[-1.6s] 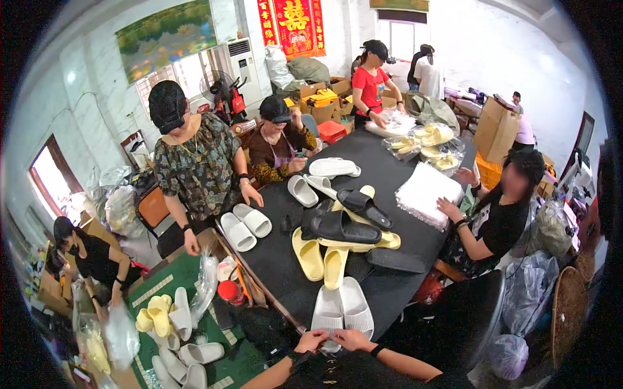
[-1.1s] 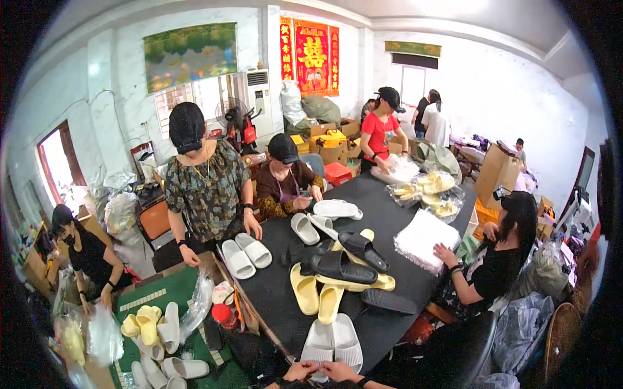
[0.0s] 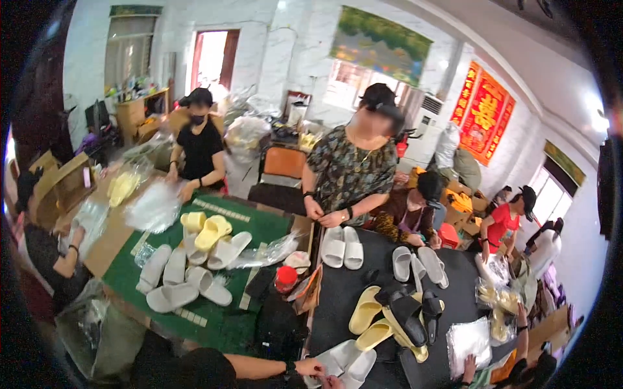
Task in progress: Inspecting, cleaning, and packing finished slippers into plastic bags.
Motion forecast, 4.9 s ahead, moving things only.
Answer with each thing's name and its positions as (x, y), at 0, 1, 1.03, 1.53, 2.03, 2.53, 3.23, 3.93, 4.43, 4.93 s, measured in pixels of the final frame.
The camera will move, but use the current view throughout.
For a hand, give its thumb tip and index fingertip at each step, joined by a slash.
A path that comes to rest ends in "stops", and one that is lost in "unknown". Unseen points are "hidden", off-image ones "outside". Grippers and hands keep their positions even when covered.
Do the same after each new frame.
pair of light grey slippers: (345, 366) (345, 366) (345, 366) (345, 366) (345, 366) (341, 370) (325, 297) (163, 236) stops
pair of black slippers: (404, 313) (404, 313) (404, 313) (404, 313) (404, 313) (404, 313) (404, 313) (404, 313) (402, 303) (361, 350)
left hand: (324, 374)/(321, 375) (324, 372)/(318, 374) (324, 372)/(319, 373) (323, 372)/(320, 374) (357, 368)/(353, 370) (338, 382)/(345, 376) (314, 295)/(313, 290) (216, 338)/(218, 332) (220, 325)/(221, 318) (266, 330)/(269, 324)
right hand: (324, 382)/(326, 375) (328, 380)/(327, 380) (327, 380)/(327, 379) (327, 383)/(327, 382) (332, 384)/(334, 376) outside (413, 387)/outside (403, 353)/(396, 351) (414, 311)/(407, 307) (380, 374)/(373, 380)

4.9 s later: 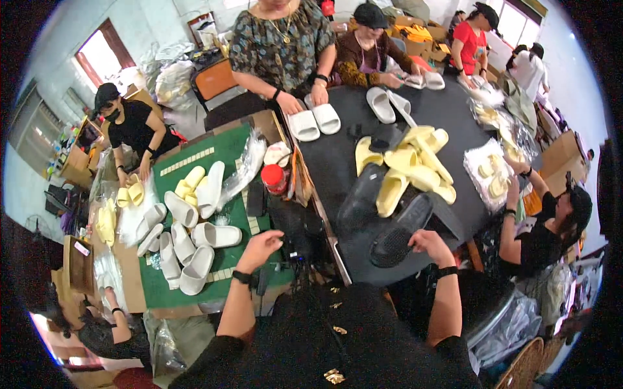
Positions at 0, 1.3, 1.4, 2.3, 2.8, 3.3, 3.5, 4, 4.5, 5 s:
pair of black slippers: (384, 216) (368, 243) stops
left hand: (281, 244)/(281, 235) (385, 239)/(382, 236) (375, 229)/(369, 229) (365, 218)/(362, 217) (356, 222)/(356, 219) (329, 251)/(329, 247) (328, 258)/(329, 255) (335, 262)/(341, 258) stops
right hand: (416, 235)/(413, 244) (405, 236)/(402, 247) (407, 231)/(405, 238) (404, 213)/(402, 213) (400, 227)/(400, 227) (395, 228)/(396, 226) (395, 226)/(395, 225) (384, 241)/(384, 239) (385, 239)/(384, 238) (384, 235)/(384, 235)

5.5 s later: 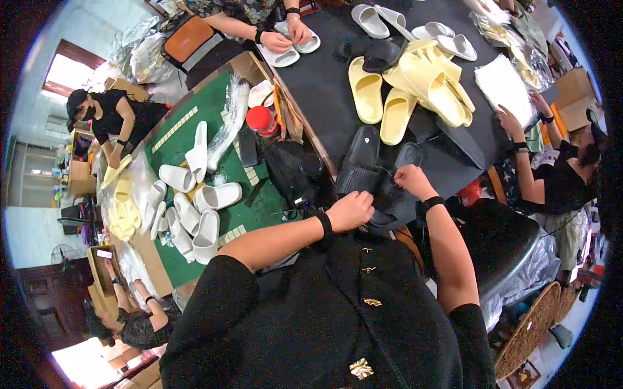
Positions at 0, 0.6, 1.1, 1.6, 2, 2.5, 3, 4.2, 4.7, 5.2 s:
left hand: (364, 213)/(362, 210) (366, 208)/(369, 206) (366, 208)/(370, 203) (367, 205)/(368, 201) (364, 207)/(367, 203) (366, 215)/(371, 210) (369, 218)/(369, 215) (378, 222)/(380, 220) (379, 226)/(386, 223) (365, 215)/(365, 213)
right hand: (398, 180)/(398, 179) (395, 183)/(395, 182) (409, 180)/(409, 183) (413, 180)/(413, 180) (403, 167)/(402, 164) (403, 171)/(402, 170) (403, 181)/(402, 179) (397, 193)/(394, 190) (399, 194)/(394, 191) (377, 182)/(378, 182)

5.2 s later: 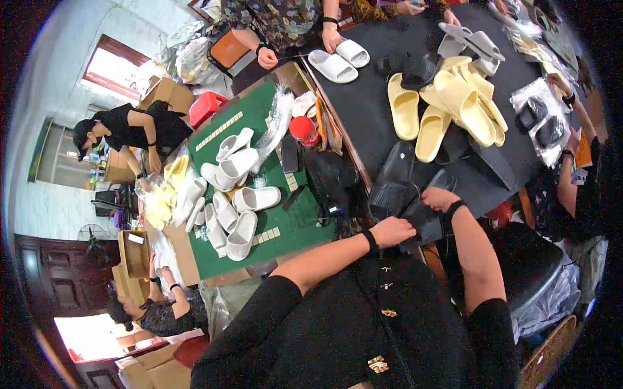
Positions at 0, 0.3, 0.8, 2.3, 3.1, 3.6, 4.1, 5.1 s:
left hand: (399, 233)/(399, 231) (402, 211)/(401, 215) (404, 210)/(402, 211) (398, 212)/(397, 213) (403, 244)/(404, 240) (414, 242)/(411, 239) (414, 215)/(413, 218) (399, 214)/(400, 215)
right hand: (416, 202)/(417, 203) (417, 208)/(414, 205) (441, 200)/(440, 199) (447, 206)/(448, 202) (437, 212)/(436, 215) (436, 210)/(434, 208) (419, 217)/(415, 212) (407, 223)/(408, 222)

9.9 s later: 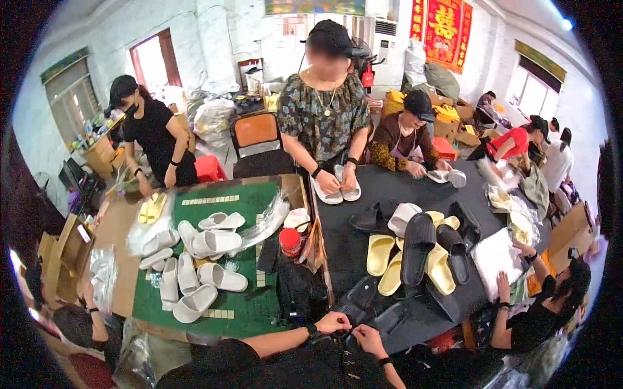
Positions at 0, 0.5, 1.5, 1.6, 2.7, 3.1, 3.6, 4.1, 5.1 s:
pair of black slippers: (371, 311) (371, 311) (371, 311) (371, 311) (371, 311) (371, 311) (371, 311) (362, 313) (329, 285)
left hand: (350, 327)/(349, 326) (354, 327)/(352, 325) (351, 326)/(349, 325) (352, 326)/(349, 325) (347, 324)/(345, 324) (343, 317)/(341, 318) (367, 291)/(366, 293) (366, 334)/(367, 323) (302, 287)/(297, 282)
right hand: (354, 332)/(355, 331) (356, 330)/(357, 330) (353, 329)/(355, 329) (353, 329)/(355, 329) (351, 328)/(351, 328) (353, 331)/(354, 327) (380, 330)/(373, 336) (451, 350)/(439, 356) (525, 268)/(510, 279)

